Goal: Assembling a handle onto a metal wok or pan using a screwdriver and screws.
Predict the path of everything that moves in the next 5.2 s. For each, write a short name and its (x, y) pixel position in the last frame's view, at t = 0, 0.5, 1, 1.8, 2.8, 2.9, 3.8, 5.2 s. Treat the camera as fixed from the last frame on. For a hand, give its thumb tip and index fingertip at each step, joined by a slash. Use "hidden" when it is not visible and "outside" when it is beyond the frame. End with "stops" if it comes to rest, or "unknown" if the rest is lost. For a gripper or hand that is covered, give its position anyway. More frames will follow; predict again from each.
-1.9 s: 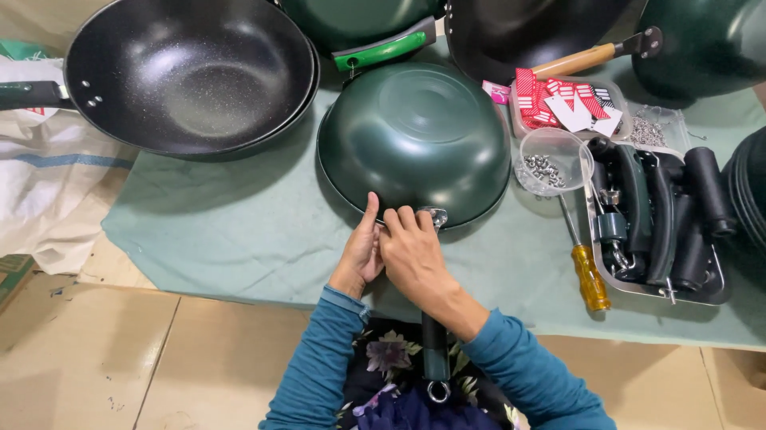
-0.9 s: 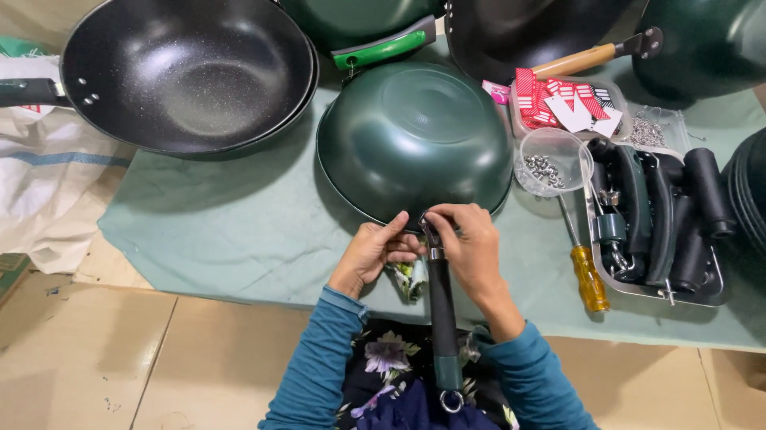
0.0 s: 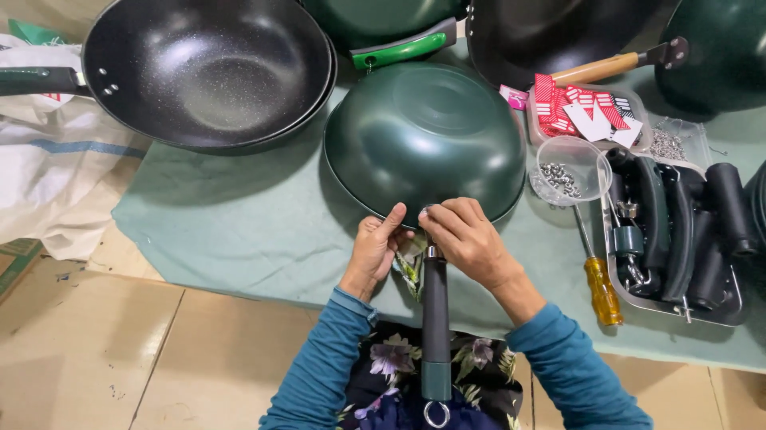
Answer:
right hand: (428, 225)/(422, 221) (420, 218)/(426, 223) (422, 227)/(423, 228) (414, 220)/(417, 211) (443, 212)/(430, 216) (450, 208)/(440, 219) (443, 220)/(433, 225) (422, 217)/(418, 226)

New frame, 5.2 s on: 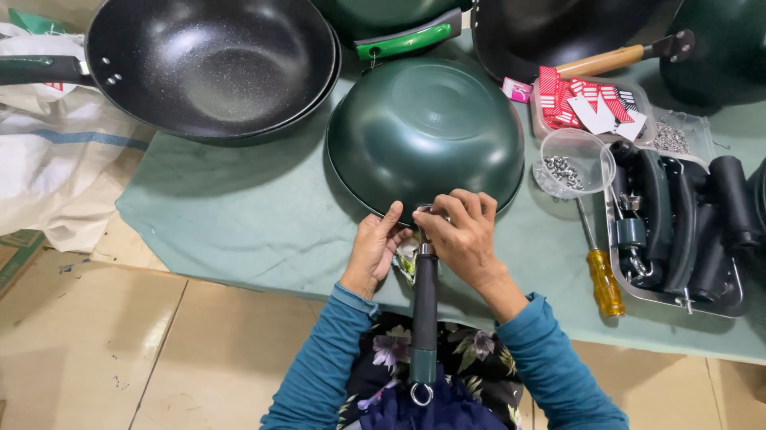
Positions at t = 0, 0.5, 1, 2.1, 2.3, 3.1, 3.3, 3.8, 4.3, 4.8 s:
green wok with long black handle: (425, 142) (428, 146) (429, 146) (416, 147) (413, 146) (408, 149) (408, 149) (412, 167) (419, 222) (448, 290)
green and white patterned rag: (406, 260) (406, 260) (406, 260) (432, 256) (437, 254) (571, 258) stops
left hand: (397, 209)/(404, 212) (396, 230)/(377, 215) (440, 302)/(412, 242) (393, 296)/(387, 250) (387, 296)/(383, 250) (443, 327)/(452, 296) (441, 309)/(443, 281) (389, 279)/(376, 258) (340, 279)/(348, 272) (313, 304)/(334, 295)
right hand: (424, 209)/(420, 219) (458, 240)/(448, 236) (442, 263)/(436, 243) (421, 263)/(423, 244) (449, 261)/(437, 249) (510, 217)/(521, 194) (483, 201)/(496, 183) (476, 228)/(482, 216) (466, 321)/(460, 306) (551, 315)/(590, 286)

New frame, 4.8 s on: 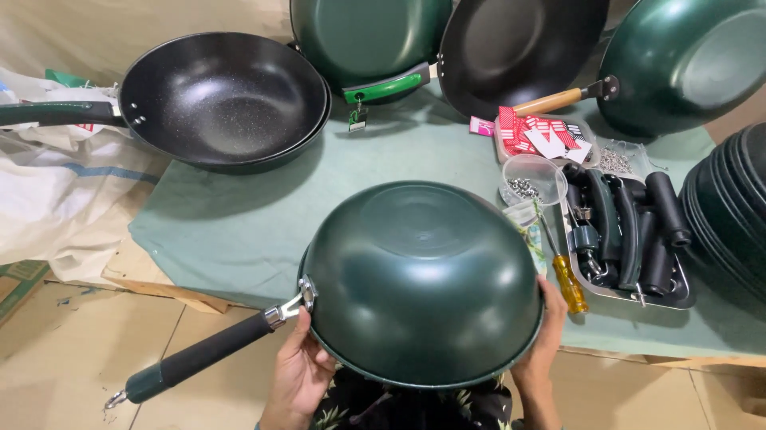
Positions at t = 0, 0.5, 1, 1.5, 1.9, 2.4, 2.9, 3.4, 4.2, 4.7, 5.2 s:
green wok with long black handle: (421, 284) (458, 270) (449, 157) (442, 145) (437, 151) (428, 185) (429, 195) (416, 199) stops
yellow-handled screwdriver: (560, 262) (560, 262) (560, 262) (560, 262) (560, 262) (560, 262) (560, 262) (560, 262) (559, 291) (632, 340) (447, 211)
left hand: (304, 310)/(324, 303) (310, 274)/(332, 262) (309, 194)/(318, 185) (321, 161)/(327, 145) (325, 155)/(329, 144) (327, 159)/(333, 152) (322, 171)/(339, 161) (437, 181)/(448, 170) (549, 283)/(553, 274) (502, 326)/(518, 324) (311, 225)/(320, 221)
right hand: (515, 309)/(545, 281) (585, 254)/(593, 246) (579, 148)/(576, 131) (545, 85)/(550, 71) (507, 84)/(509, 53) (483, 122)/(482, 103) (484, 142)/(479, 123) (532, 184)/(530, 159) (560, 316)/(569, 300) (673, 400)/(676, 376) (502, 229)/(496, 210)

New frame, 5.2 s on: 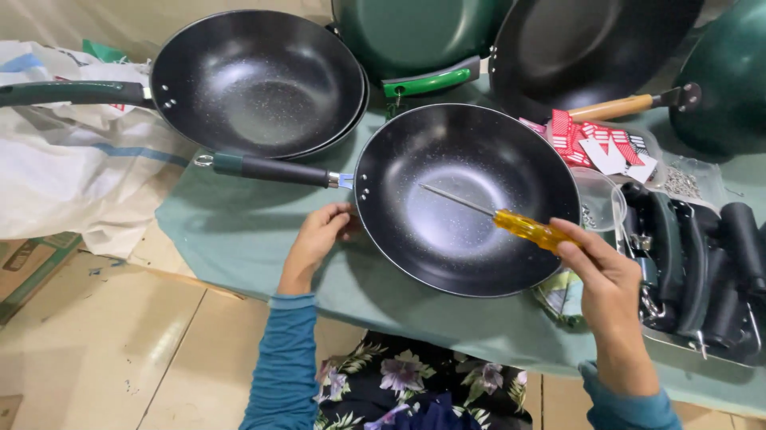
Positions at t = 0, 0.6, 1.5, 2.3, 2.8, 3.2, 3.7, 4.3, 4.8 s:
yellow-handled screwdriver: (500, 219) (432, 177) (430, 176) (426, 181) (420, 183) (422, 171) (422, 178) stops
left hand: (348, 216)/(357, 213) (360, 188)/(357, 181) (361, 190)/(358, 186) (356, 189)/(354, 182) (350, 194)/(348, 188) (350, 189)/(349, 182) stops
right hand: (563, 246)/(558, 224) (481, 177)/(473, 164) (482, 186)/(478, 157) (479, 180)/(477, 169) (477, 187)/(478, 176) (479, 171)/(478, 150) (481, 165)/(469, 165) (475, 178)/(472, 159) (473, 175)/(462, 172)

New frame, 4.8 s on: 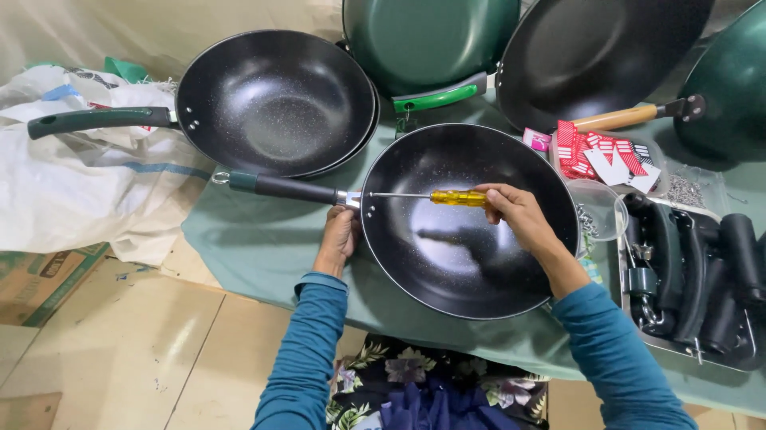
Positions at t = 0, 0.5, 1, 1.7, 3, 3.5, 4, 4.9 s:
right hand: (490, 191)/(478, 187) (485, 195)/(480, 184) (487, 198)/(483, 178) (486, 199)/(484, 181) (487, 199)/(482, 187) (487, 198)/(483, 189) (489, 199)/(483, 193) (488, 207)/(484, 191)

